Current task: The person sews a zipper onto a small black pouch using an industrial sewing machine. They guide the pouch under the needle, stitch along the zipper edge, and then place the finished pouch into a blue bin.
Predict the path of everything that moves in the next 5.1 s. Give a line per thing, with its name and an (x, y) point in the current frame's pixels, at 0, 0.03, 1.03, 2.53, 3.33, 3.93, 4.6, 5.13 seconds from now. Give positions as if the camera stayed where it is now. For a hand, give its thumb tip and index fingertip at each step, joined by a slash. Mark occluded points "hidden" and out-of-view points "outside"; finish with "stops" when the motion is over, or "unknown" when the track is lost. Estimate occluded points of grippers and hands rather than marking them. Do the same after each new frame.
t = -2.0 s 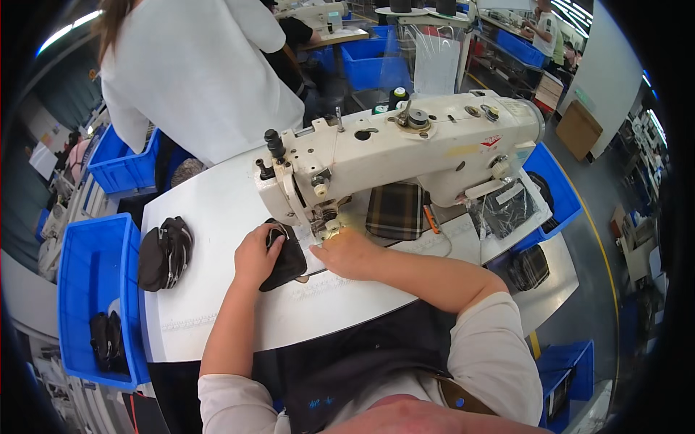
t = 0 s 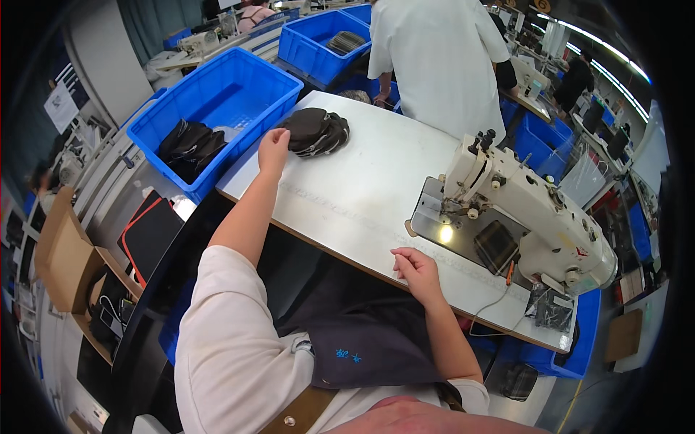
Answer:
black zippered pouch: (303, 127) (303, 127) (393, 216) (399, 257) (401, 308) (422, 304) (400, 295) (388, 263)
plaid fabric panel: (495, 246) (495, 246) (497, 247) (420, 228) (419, 234) stops
left hand: (286, 131)/(278, 128) (295, 132)/(286, 127) (382, 242)/(381, 234) (393, 250)/(394, 206) (403, 285)/(398, 290) (391, 296)/(401, 300) (402, 277)/(399, 270) (399, 236)/(401, 238)
right hand: (397, 256)/(391, 253) (399, 257)/(392, 253) (493, 256)/(499, 251) (437, 240)/(413, 245) (410, 283)/(412, 293) (447, 274)/(444, 285) (408, 283)/(410, 285) (416, 278)/(420, 277)

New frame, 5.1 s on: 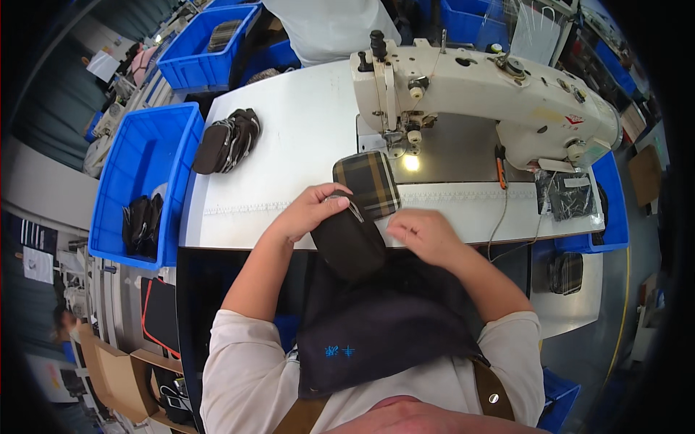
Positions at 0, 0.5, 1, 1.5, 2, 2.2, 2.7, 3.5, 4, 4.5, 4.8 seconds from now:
black zippered pouch: (347, 237) (352, 201) (350, 195) (358, 200) (356, 198) (359, 199) (361, 201) (361, 201) (360, 181) (359, 170) (366, 166)
left hand: (347, 200)/(351, 198) (354, 152)/(359, 166) (367, 158)/(369, 158) (372, 163)/(372, 160) (373, 164)/(370, 161) (373, 163)/(370, 159) (372, 163)/(369, 159) (373, 164)/(369, 159) (375, 148)/(377, 137) (377, 133)/(383, 116) (373, 180)/(374, 152)
right hand: (388, 234)/(393, 229) (387, 202)/(380, 183) (389, 201)/(388, 196) (400, 212)/(401, 206) (393, 215)/(391, 207) (397, 214)/(396, 206) (396, 216)/(399, 209) (398, 213)/(403, 208) (399, 194)/(397, 185) (405, 184)/(395, 170) (408, 184)/(401, 174)

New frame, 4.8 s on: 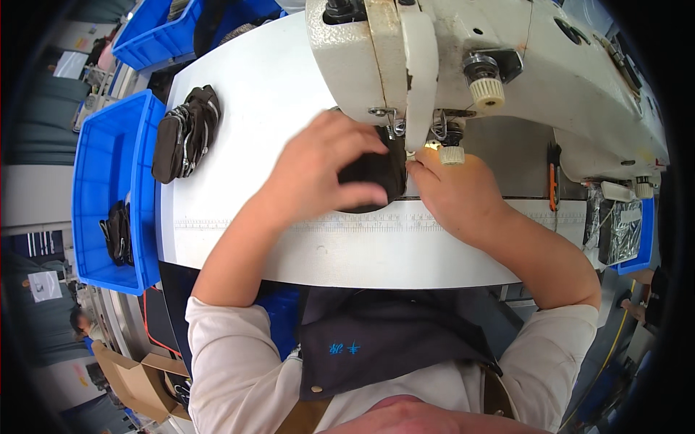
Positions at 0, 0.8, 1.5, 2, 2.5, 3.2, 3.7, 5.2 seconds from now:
black zippered pouch: (367, 163) (355, 148) (353, 136) (353, 135) (352, 126) (353, 126) (353, 126) (348, 113)
left hand: (377, 190)/(379, 147) (366, 190)/(391, 161) (375, 178)/(393, 153) (382, 173)/(392, 155) (383, 162)/(393, 144) (382, 156)/(388, 145) (386, 157)/(390, 146) (389, 142)/(388, 135)
right hand: (427, 185)/(418, 172) (424, 201)/(412, 187) (428, 192)/(408, 174) (425, 195)/(411, 177) (426, 186)/(404, 168) (416, 191)/(392, 168) (419, 192)/(395, 170) (417, 182)/(394, 157)

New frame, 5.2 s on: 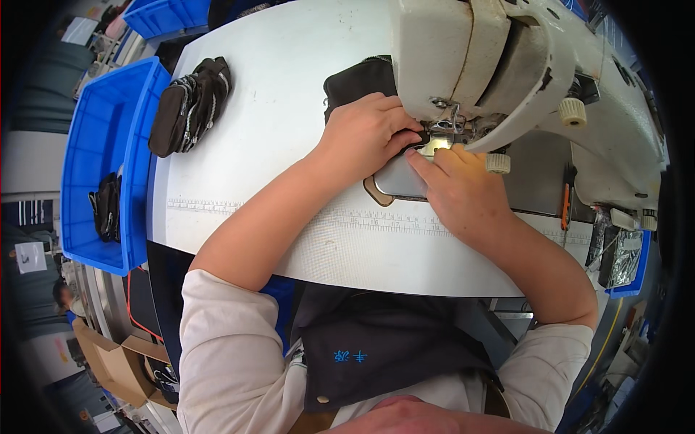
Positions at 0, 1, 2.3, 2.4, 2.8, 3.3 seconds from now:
black zippered pouch: (371, 103) (363, 103) (363, 136) (363, 136) (363, 139) (365, 150)
left hand: (412, 139)/(411, 131) (416, 135)/(411, 128) (405, 179)/(415, 153) (408, 174)/(420, 147) (411, 162)/(415, 136) (418, 165)/(415, 138)
right hand: (433, 184)/(415, 155) (441, 176)/(421, 153) (440, 195)/(428, 172) (440, 196)/(429, 173) (439, 197)/(429, 172) (444, 192)/(433, 177)

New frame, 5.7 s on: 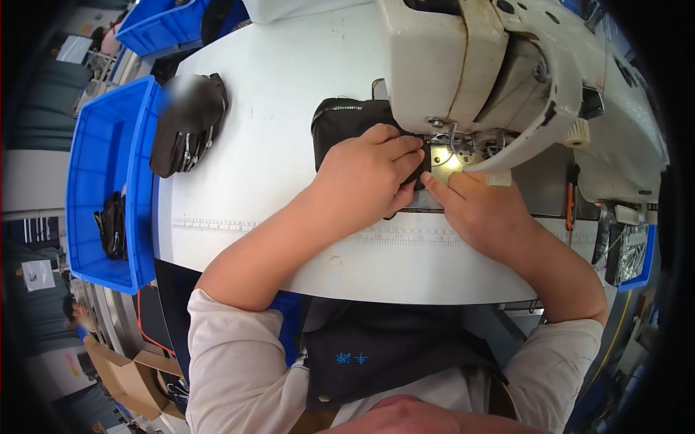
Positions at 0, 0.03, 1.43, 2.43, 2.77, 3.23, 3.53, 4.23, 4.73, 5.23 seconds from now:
black zippered pouch: (366, 149) (366, 148) (372, 136) (372, 140) (368, 138) (370, 140) (370, 136) (368, 130) stops
left hand: (404, 186)/(414, 157) (405, 185)/(415, 156) (410, 162)/(415, 139) (400, 171)/(418, 162) (388, 171)/(411, 164) (396, 174)/(414, 163) (400, 167)/(411, 156) (404, 159)/(410, 148) (405, 159)/(408, 148) (405, 163)/(406, 152)
right hand: (448, 201)/(431, 181) (448, 201)/(431, 181) (428, 159)/(433, 152) (440, 208)/(425, 184) (437, 210)/(420, 185) (442, 215)/(424, 184) (444, 206)/(426, 176) (440, 202)/(420, 175) stops

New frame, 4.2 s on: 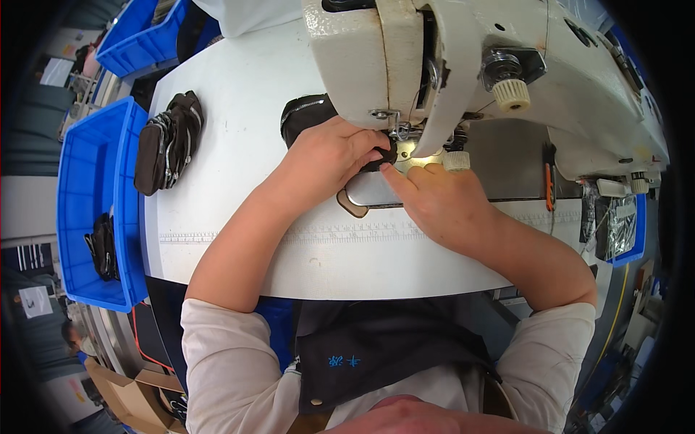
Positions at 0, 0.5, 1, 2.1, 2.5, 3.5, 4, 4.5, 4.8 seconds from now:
black zippered pouch: (336, 132) (336, 133) (335, 131) (329, 122) (327, 121) (327, 154) (325, 154) (328, 154) (328, 145)
left hand: (373, 158)/(378, 146) (374, 158)/(376, 146) (375, 161)/(374, 150) (378, 145)/(375, 136) (380, 143)/(377, 135) (370, 179)/(372, 156) (368, 170)/(386, 151) (362, 180)/(385, 154) (368, 176)/(387, 151)
right hand: (414, 196)/(390, 171) (411, 196)/(388, 172) (411, 200)/(388, 174) (414, 181)/(395, 155) (414, 178)/(396, 157) (411, 187)/(391, 166) (408, 190)/(393, 175) (412, 188)/(391, 166) (409, 190)/(391, 168)

